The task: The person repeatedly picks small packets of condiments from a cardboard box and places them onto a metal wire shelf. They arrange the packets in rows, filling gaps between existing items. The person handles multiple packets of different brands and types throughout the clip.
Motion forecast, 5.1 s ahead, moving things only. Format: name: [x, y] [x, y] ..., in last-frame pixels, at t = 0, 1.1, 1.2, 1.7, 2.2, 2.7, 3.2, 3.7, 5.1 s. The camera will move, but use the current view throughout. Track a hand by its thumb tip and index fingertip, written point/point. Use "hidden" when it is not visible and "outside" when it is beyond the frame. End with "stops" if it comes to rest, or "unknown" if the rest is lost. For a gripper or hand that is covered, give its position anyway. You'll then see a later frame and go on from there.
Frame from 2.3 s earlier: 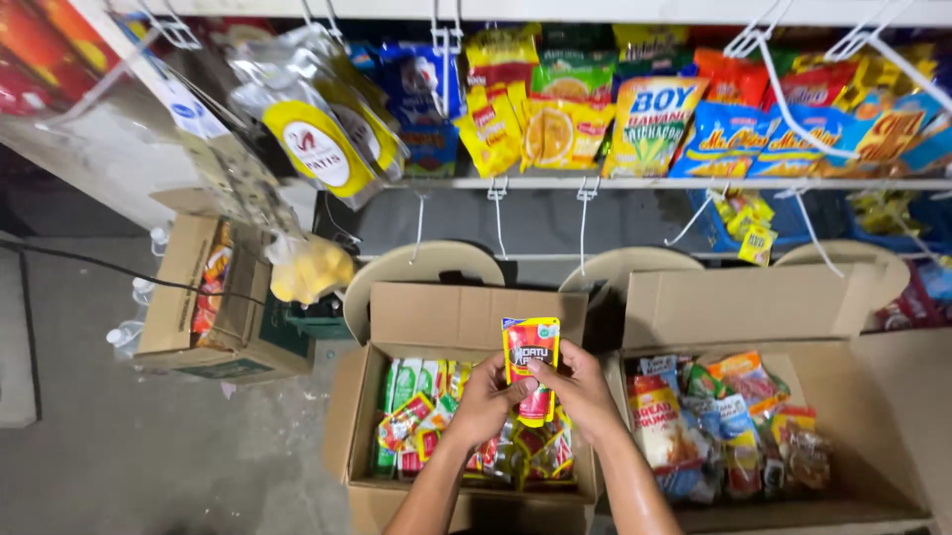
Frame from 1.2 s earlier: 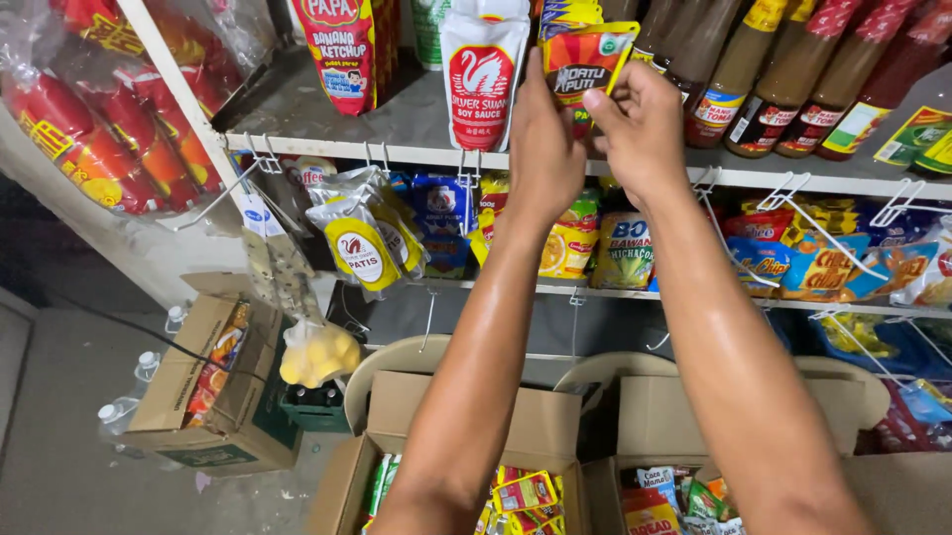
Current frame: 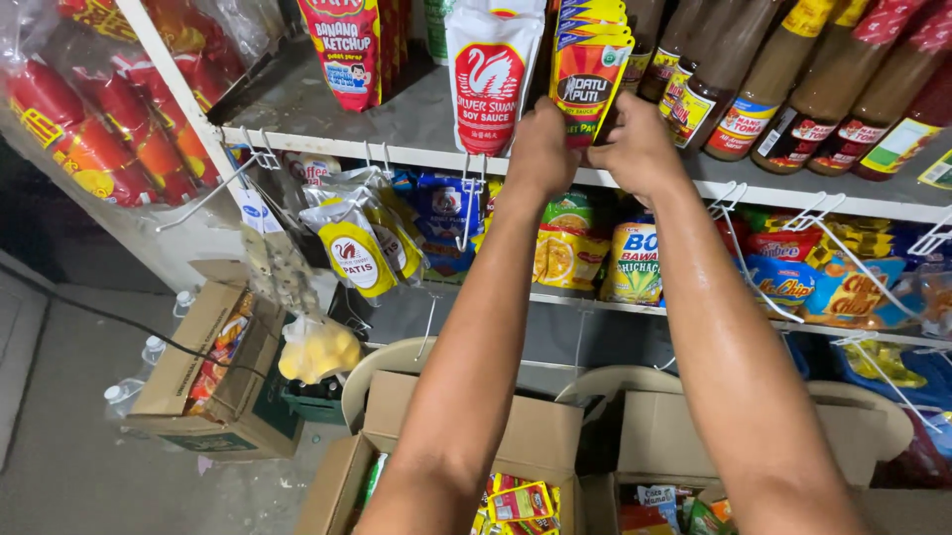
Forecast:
red and yellow Datu Puti soy sauce pouch: [586, 89] hidden hidden hidden hidden hidden [561, 112] stops
red and yellow Datu Puti soy sauce pouch: hidden hidden hidden outside outside outside [535, 465] [579, 332] [620, 94]
left hand: [578, 151]/[552, 110] [599, 468]/[615, 404] [563, 448]/[574, 409] outside outside outside [526, 502]/[524, 463] [564, 357]/[564, 329] [615, 187]/[611, 159]
right hand: [583, 156]/[582, 104] [624, 387]/[547, 368] [607, 405]/[532, 392] [535, 533]/outside outside outside/[507, 533] [535, 472]/[541, 460] [569, 345]/[580, 325] [619, 137]/[637, 113]

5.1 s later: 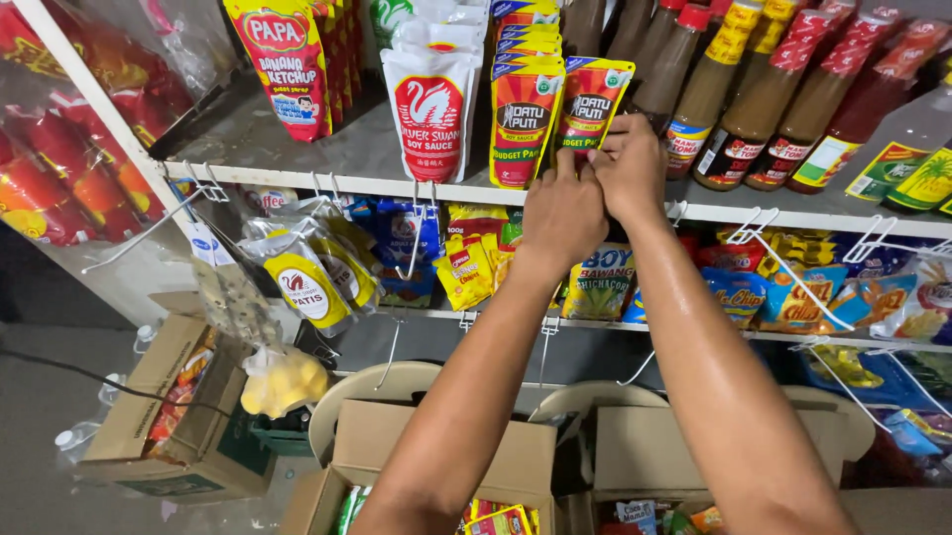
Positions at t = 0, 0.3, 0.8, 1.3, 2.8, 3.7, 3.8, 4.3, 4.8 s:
red and yellow Datu Puti soy sauce pouch: [591, 107] [586, 101] [598, 88] [624, 42] stops
red and yellow Datu Puti soy sauce pouch: hidden hidden hidden hidden hidden outside outside [495, 496] [522, 412]
left hand: [589, 204]/[584, 174] [601, 197]/[588, 160] [617, 200]/[603, 149] [626, 200]/[601, 140] outside outside outside outside/[496, 516] [511, 434]/[518, 420]
right hand: [592, 151]/[609, 127] [599, 139]/[603, 129] [594, 126]/[597, 120] [587, 119]/[586, 144] outside outside outside [494, 514]/[494, 498] [521, 436]/[523, 411]

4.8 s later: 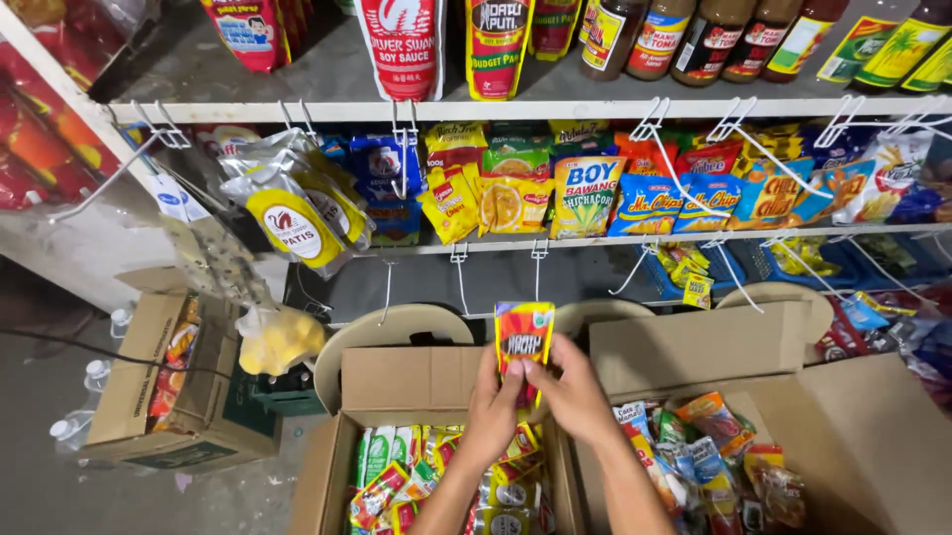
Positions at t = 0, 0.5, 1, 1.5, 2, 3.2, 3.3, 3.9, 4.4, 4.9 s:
red and yellow Datu Puti soy sauce pouch: [522, 345] [605, 177] [606, 19] [573, 14] [578, 7] [581, 27] [581, 23] [584, 37] [587, 27] [575, 26]
left hand: [514, 366]/[520, 353] [588, 208]/[571, 164] [594, 79]/[551, 18] [585, 57]/[544, 21] [587, 65]/[543, 25] [587, 77]/[551, 38] [584, 88]/[548, 37] [574, 76]/[546, 18] [578, 87]/[541, 10] [593, 76]/[536, 15]
right hand: [524, 366]/[523, 344] [597, 204]/[597, 182] [592, 46]/[606, 26] [579, 56]/[586, 32] [596, 48]/[583, 50] outside outside outside outside outside

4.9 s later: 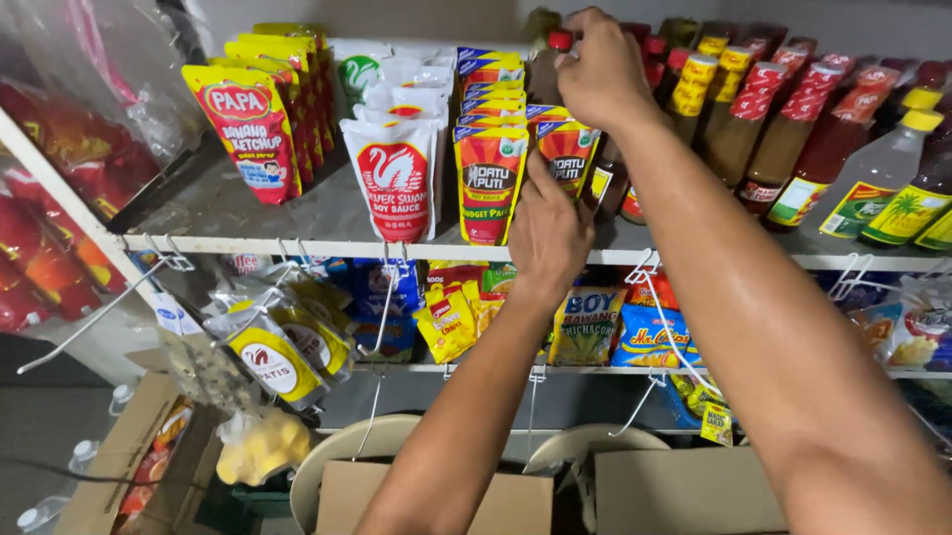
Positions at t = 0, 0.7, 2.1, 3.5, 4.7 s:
brown sauce bottle with red cap: [549, 74] [541, 80] [693, 117] [617, 199] [633, 174]
right hand: [561, 53]/[569, 25] [545, 70]/[545, 47] [786, 52]/[796, 44] [559, 96]/[579, 83] [537, 62]/[532, 10]

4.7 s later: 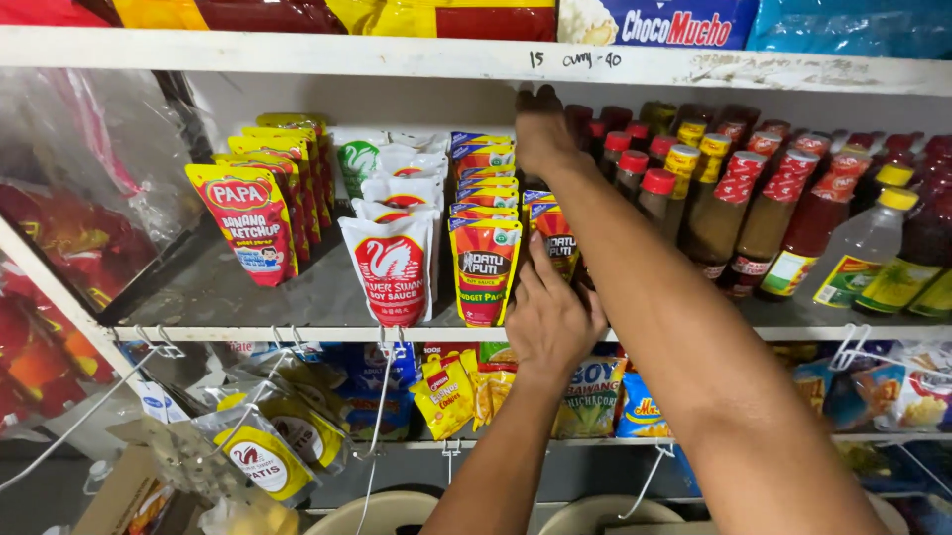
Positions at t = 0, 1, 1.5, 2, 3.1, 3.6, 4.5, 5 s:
brown sauce bottle with yellow cap: hidden [562, 167] [722, 251] [734, 254] [676, 249] [678, 250] [685, 219] [685, 219]
left hand: [588, 289]/[529, 234] [585, 288]/[521, 231] [582, 291]/[526, 235] [581, 290]/[526, 235] [595, 276]/[526, 234] [591, 277]/[526, 235] [586, 286]/[528, 239] [579, 300]/[551, 247]
right hand: [529, 148]/[523, 104] [584, 168]/[599, 122] [794, 198]/[847, 165] [763, 190]/[781, 164] [674, 199]/[721, 171] [668, 195]/[725, 176] [624, 241]/[646, 216] [565, 199]/[561, 186]

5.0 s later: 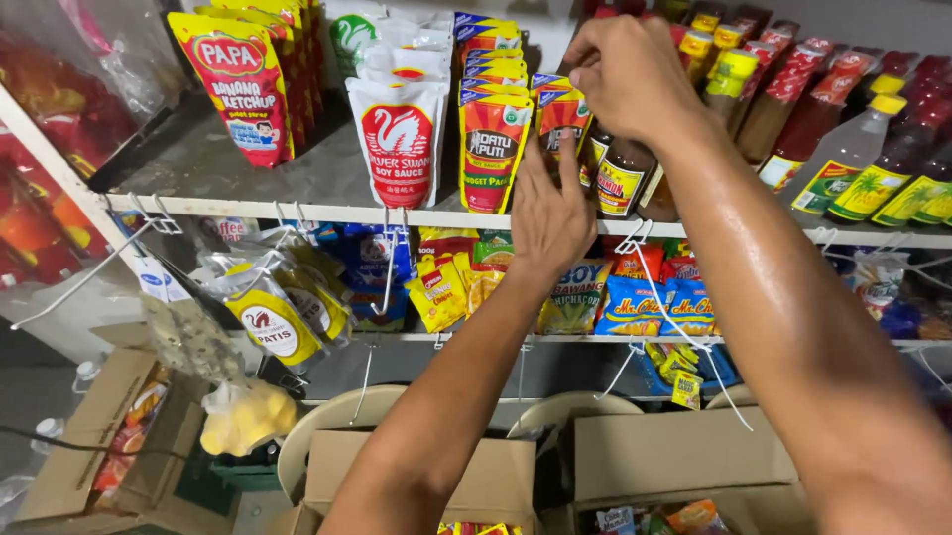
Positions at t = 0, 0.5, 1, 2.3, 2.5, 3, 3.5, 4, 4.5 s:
red and yellow Datu Puti soy sauce pouch: [550, 83] [546, 87] [547, 64] [529, 38] [529, 38] hidden hidden hidden hidden
red and yellow Datu Puti soy sauce pouch: [564, 125] [570, 135] [564, 130] [555, 121] [554, 103] [530, 78] [528, 58] hidden hidden
yellow-edged condiment pouch with pale back label: hidden hidden hidden hidden hidden hidden [492, 516] [492, 516] [481, 534]
left hand: [581, 195]/[558, 131] [583, 175]/[546, 118] [578, 174]/[538, 123] [572, 169]/[532, 116] [576, 170]/[544, 130] [578, 170]/[559, 144] [576, 174]/[555, 152] [532, 359]/[523, 325] outside/[438, 524]
right hand: [576, 74]/[573, 60] [562, 99]/[549, 74] [556, 28]/[545, 11] [574, 108]/[556, 79] [567, 85]/[559, 59] [547, 32]/[534, 24] [544, 76]/[549, 43] [544, 381]/[552, 363] outside/[504, 530]

